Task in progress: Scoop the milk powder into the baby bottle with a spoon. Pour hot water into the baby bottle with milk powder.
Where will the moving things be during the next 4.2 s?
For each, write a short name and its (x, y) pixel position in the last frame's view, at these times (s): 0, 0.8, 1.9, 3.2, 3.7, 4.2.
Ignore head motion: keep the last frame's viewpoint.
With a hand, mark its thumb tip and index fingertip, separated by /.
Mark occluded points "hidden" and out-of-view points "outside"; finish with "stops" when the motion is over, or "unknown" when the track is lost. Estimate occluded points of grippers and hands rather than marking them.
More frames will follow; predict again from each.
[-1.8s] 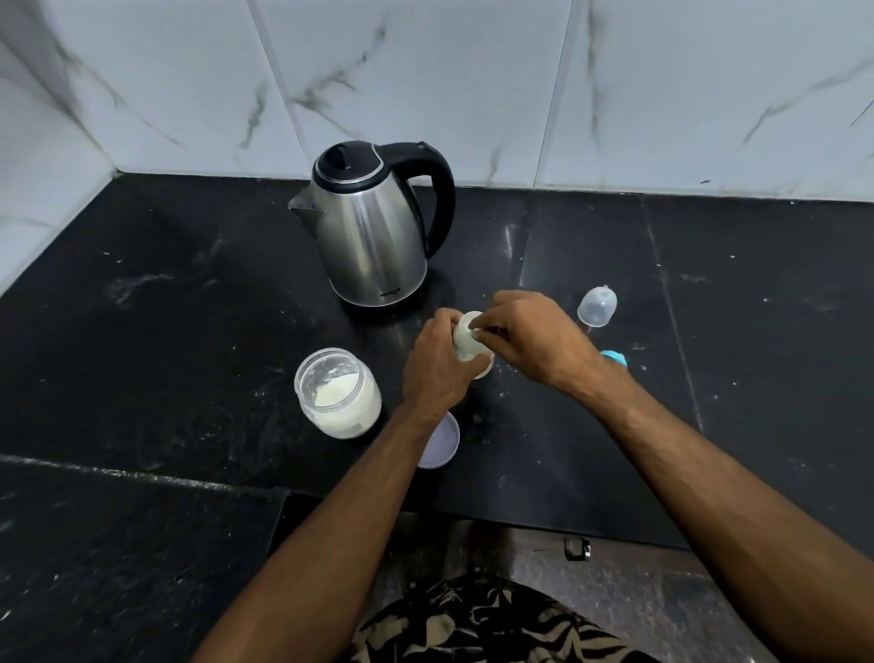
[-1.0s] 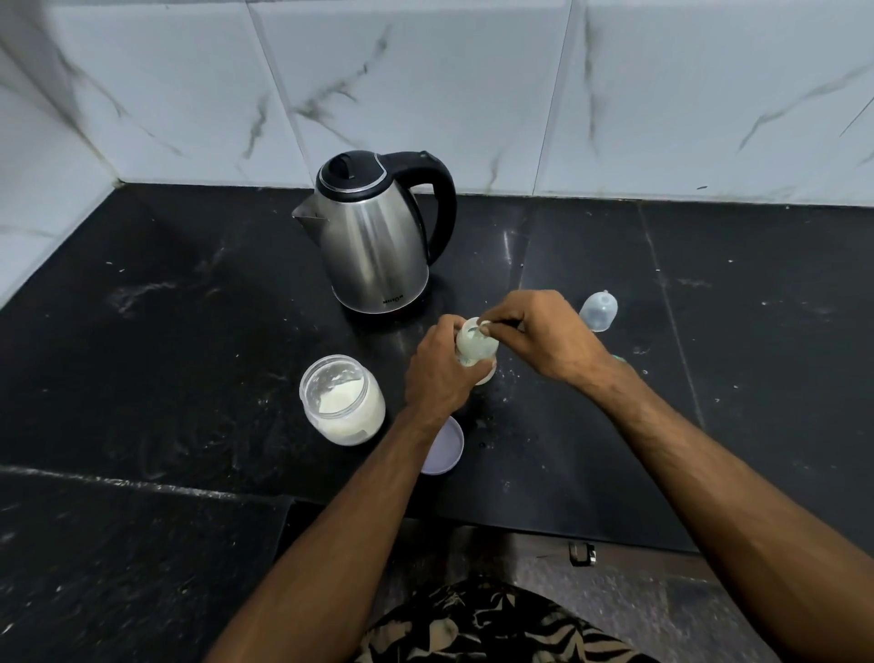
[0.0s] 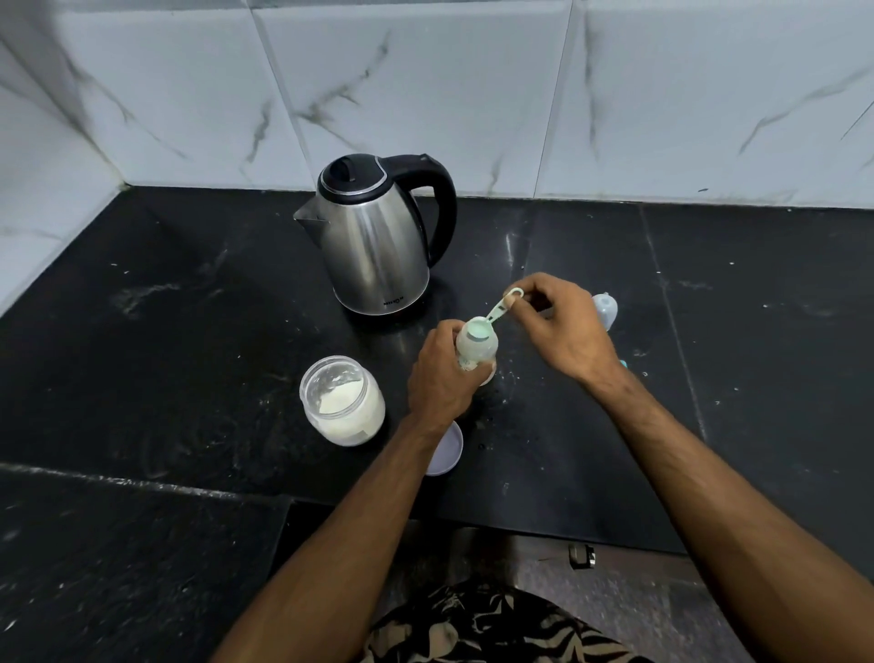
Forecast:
mint green measuring spoon: (492, 316) (394, 335) (341, 396) stops
steel electric kettle: (374, 239) (374, 239) (374, 239) (380, 241) (397, 236) (489, 216)
left hand: (496, 363)/(467, 330) (458, 395)/(419, 350) (452, 393)/(417, 356) (435, 339)/(411, 296) (443, 344)/(417, 300) (469, 372)/(449, 321)
right hand: (508, 297)/(506, 303) (417, 310)/(417, 299) (369, 314)/(373, 320) (405, 169)/(438, 199) (429, 139)/(477, 189) (555, 94)/(599, 166)

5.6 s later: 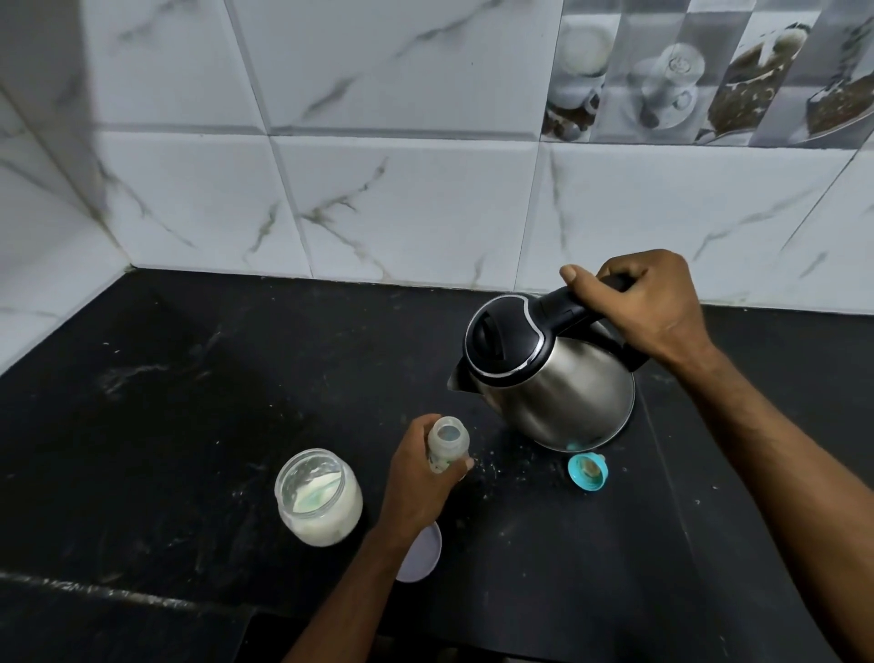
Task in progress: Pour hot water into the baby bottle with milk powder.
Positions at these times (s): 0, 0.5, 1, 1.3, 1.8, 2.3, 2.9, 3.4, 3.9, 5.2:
right hand: (564, 269)/(622, 307) (536, 292)/(587, 314) (524, 299)/(581, 316) (525, 298)/(576, 312) (514, 299)/(562, 313) (512, 299)/(566, 312) (509, 299)/(559, 313) (511, 298)/(568, 310) (512, 295)/(565, 307) (521, 282)/(565, 298)

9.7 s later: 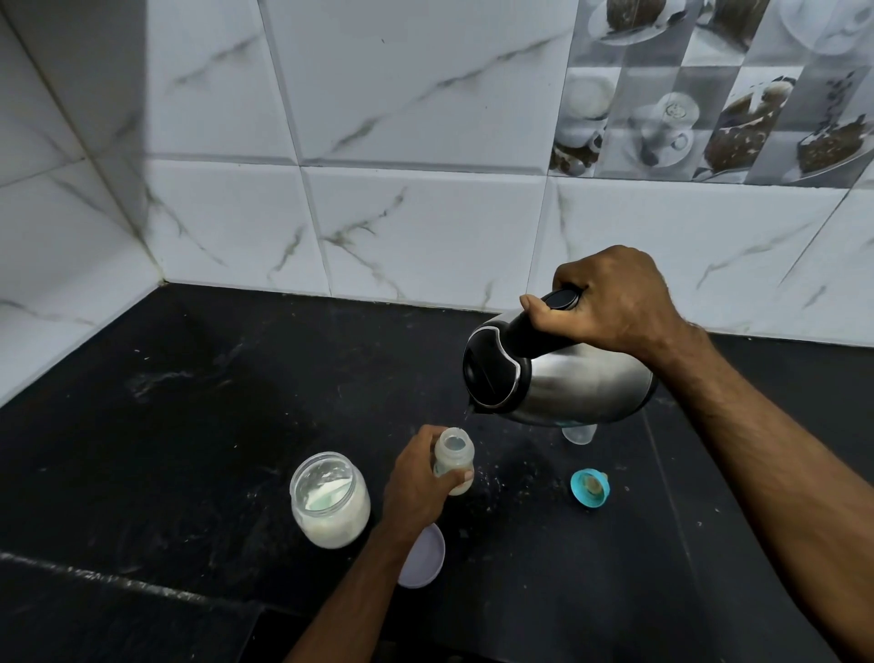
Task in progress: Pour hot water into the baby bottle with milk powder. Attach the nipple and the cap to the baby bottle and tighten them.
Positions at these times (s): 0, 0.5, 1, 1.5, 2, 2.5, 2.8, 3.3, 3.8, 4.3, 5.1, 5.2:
steel electric kettle: (561, 369) (561, 369) (562, 369) (563, 368) (563, 369) (533, 367) (487, 354) (415, 357) (400, 369) stops
right hand: (531, 295)/(567, 309) (530, 294)/(570, 309) (531, 295)/(568, 309) (532, 293)/(571, 309) (532, 296)/(568, 309) (552, 261)/(607, 291) (519, 260)/(559, 302) (457, 277)/(487, 317) (445, 293)/(469, 332) (458, 300)/(470, 336) (591, 494)/(567, 446) (601, 513)/(570, 456)

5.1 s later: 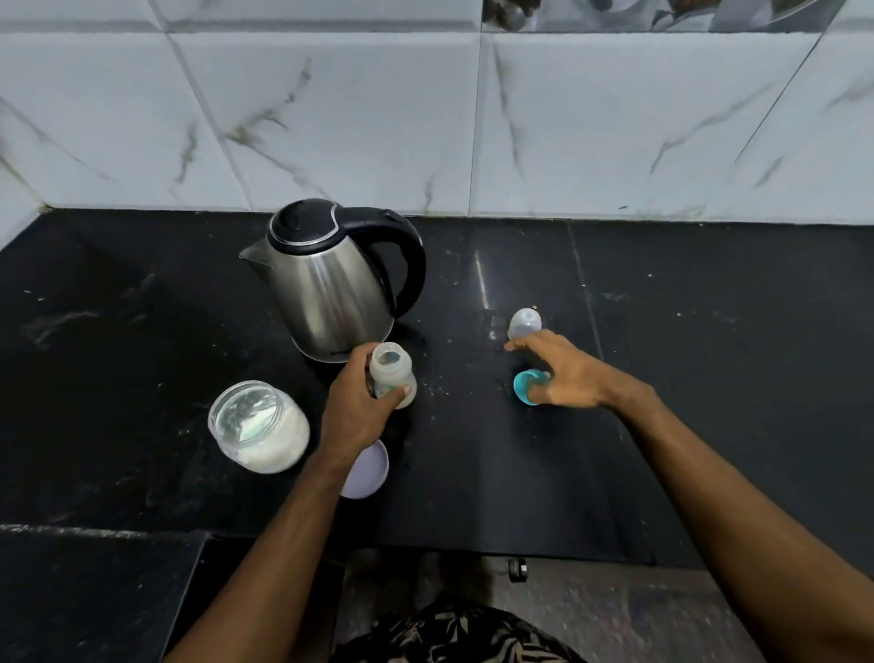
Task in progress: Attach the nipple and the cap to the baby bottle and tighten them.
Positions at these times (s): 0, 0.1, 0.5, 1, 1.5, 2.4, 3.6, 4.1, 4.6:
bottle nipple with turquoise ring: (530, 387) (530, 387) (513, 370) (401, 339) (384, 353) stops
right hand: (531, 393)/(509, 349) (541, 410)/(513, 359) (510, 396)/(496, 355) (411, 361)/(384, 323) (392, 375)/(369, 343) (403, 379)/(379, 344) (387, 377)/(387, 342) (372, 375)/(387, 343) (371, 375)/(380, 342)

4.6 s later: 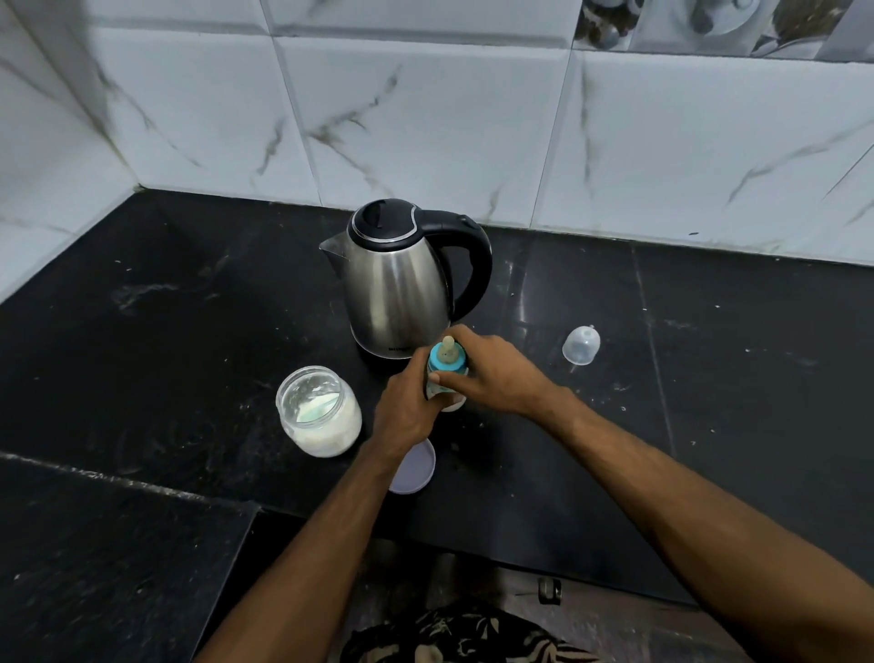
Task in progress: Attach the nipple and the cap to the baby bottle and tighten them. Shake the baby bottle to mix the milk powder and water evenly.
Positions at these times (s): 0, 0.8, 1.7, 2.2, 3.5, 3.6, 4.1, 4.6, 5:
clear baby bottle: (445, 388) (450, 386) (451, 386) (450, 388) (452, 386) (451, 388) (461, 380) (478, 386) (494, 373)
bottle nipple with turquoise ring: (447, 355) (449, 358) (449, 359) (449, 362) (451, 367) (450, 367) (481, 343) (504, 342) (531, 334)
clear dome bottle cap: (582, 344) (582, 344) (576, 335) (461, 326) (446, 348) (446, 348) (485, 324) (510, 326) (543, 324)
left hand: (462, 394)/(444, 351) (464, 395)/(444, 351) (466, 399)/(445, 355) (462, 397)/(445, 357) (443, 387)/(439, 348) (444, 390)/(439, 349) (434, 400)/(424, 369) (416, 416)/(418, 397) (414, 417)/(416, 398)
right hand: (431, 375)/(441, 344) (460, 344)/(465, 330) (569, 341)/(574, 315) (445, 343)/(449, 302) (434, 385)/(444, 330) (434, 386)/(445, 329) (455, 363)/(493, 304) (486, 356)/(521, 308) (510, 343)/(541, 314)

